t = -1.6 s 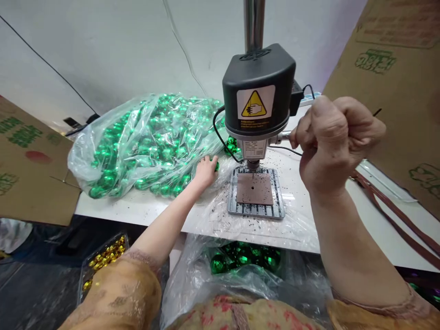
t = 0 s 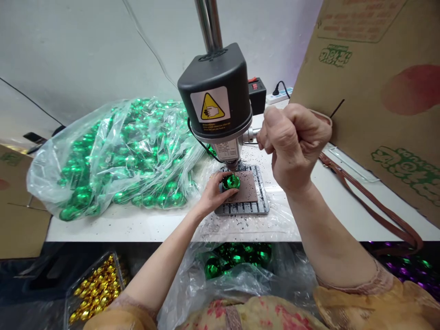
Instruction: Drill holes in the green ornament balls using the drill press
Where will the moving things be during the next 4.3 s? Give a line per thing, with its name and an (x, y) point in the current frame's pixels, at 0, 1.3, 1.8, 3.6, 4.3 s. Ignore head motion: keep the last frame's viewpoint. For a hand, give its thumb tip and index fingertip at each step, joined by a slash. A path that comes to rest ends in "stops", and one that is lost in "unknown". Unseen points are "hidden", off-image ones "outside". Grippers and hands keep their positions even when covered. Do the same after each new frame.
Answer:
right hand: (264, 110)/(277, 148) (264, 146)/(280, 172) (260, 154)/(279, 179) (264, 108)/(278, 149) (268, 108)/(275, 149)

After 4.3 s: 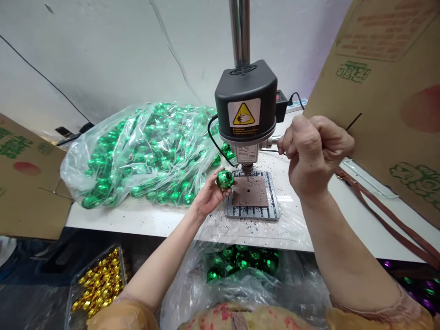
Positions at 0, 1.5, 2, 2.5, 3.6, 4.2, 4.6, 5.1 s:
drill press feed lever: (280, 142) hidden (326, 137) (292, 138) (267, 151) (270, 154) (270, 153) (268, 148)

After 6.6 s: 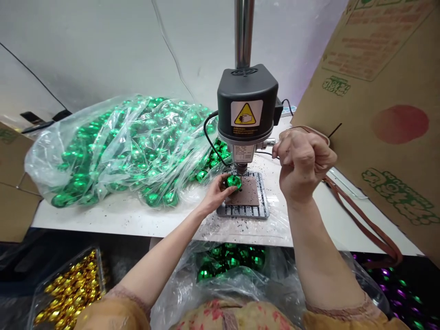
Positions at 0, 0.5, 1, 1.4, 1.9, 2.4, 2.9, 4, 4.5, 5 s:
green ornament ball: (233, 183) (238, 185) (241, 187) (242, 187) (242, 187) (243, 186) (236, 194) hidden hidden hidden
green ornament ball: hidden hidden hidden hidden hidden hidden hidden (203, 172) (231, 181) (238, 183)
left hand: (238, 186)/(232, 175) (243, 190)/(236, 177) (247, 193)/(241, 178) (248, 193)/(241, 178) (247, 193)/(241, 178) (247, 193)/(241, 179) (242, 199)/(235, 186) (208, 172)/(204, 165) (234, 181)/(229, 172) (243, 189)/(236, 175)
right hand: (292, 136)/(289, 165) (293, 137)/(289, 166) (297, 87)/(297, 134) (288, 132)/(294, 165) (283, 147)/(295, 175) (279, 162)/(295, 184) (292, 112)/(293, 147) (295, 116)/(291, 152) (296, 118)/(291, 152) (293, 119)/(293, 153)

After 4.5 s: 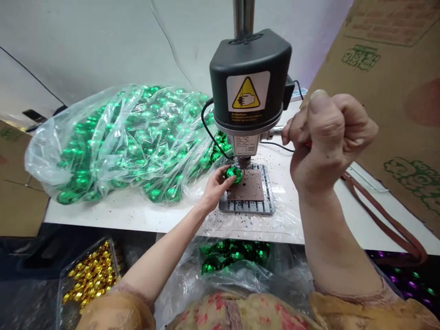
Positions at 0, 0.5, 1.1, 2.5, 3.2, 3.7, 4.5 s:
green ornament ball: (234, 175) (241, 177) (244, 179) (245, 180) (239, 193) (225, 257) hidden
left hand: (236, 176)/(232, 166) (246, 183)/(238, 168) (252, 186)/(242, 172) (252, 187)/(243, 173) (246, 199)/(239, 185) (219, 265)/(226, 266) (209, 156)/(210, 154)
right hand: (317, 95)/(306, 143) (313, 96)/(308, 145) (310, 84)/(311, 136) (293, 149)/(305, 176) (313, 71)/(318, 121) (313, 82)/(312, 131) (314, 85)/(310, 136)

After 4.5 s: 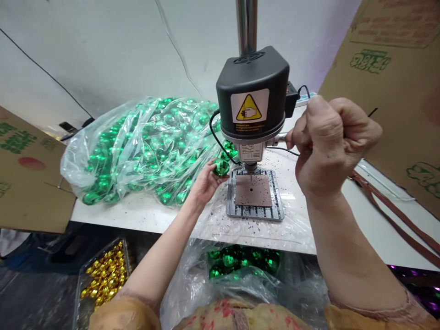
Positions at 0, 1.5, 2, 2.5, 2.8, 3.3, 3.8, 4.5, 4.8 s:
drill press feed lever: (287, 138) (290, 140) (290, 140) (285, 147) (284, 147) (286, 144) (286, 141) (285, 141) (282, 138)
green ornament ball: (221, 168) (252, 180) (256, 183) (254, 183) (253, 183) (251, 183) (251, 183) (223, 265) hidden
left hand: (217, 162)/(218, 159) (252, 186)/(246, 172) (258, 192)/(251, 177) stops
right hand: (312, 98)/(311, 144) (313, 104)/(315, 150) (315, 103)/(316, 148) (305, 130)/(313, 168) (304, 138)/(310, 174) (295, 153)/(311, 180) (303, 140)/(311, 176) (309, 113)/(310, 154) (310, 116)/(304, 155)

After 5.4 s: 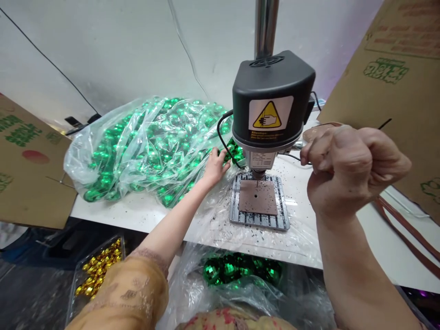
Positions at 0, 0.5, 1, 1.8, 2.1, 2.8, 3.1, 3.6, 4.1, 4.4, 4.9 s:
drill press feed lever: (302, 147) (304, 153) (309, 153) (308, 148) (304, 154) (302, 151) (303, 153) (307, 150) (305, 153) (301, 150) (302, 148)
green ornament ball: (225, 156) (237, 181) (251, 187) (257, 191) (257, 191) (258, 191) (257, 192) (254, 193) hidden hidden hidden
left hand: (229, 162)/(230, 153) (235, 178)/(234, 172) (255, 191)/(250, 178) (262, 198)/(256, 182) (261, 198)/(256, 182) (263, 198)/(257, 183) (262, 198)/(257, 183) (260, 199)/(254, 185) (217, 294)/(229, 279) (223, 227)/(222, 233) (240, 166)/(244, 159)
right hand: (332, 133)/(337, 175) (333, 131)/(333, 172) (339, 134)/(334, 173) (336, 104)/(338, 153) (331, 140)/(330, 182) (319, 162)/(329, 193) (312, 169)/(328, 197) (329, 122)/(334, 165) (339, 113)/(340, 156) (339, 118)/(328, 162) (333, 122)/(327, 167)

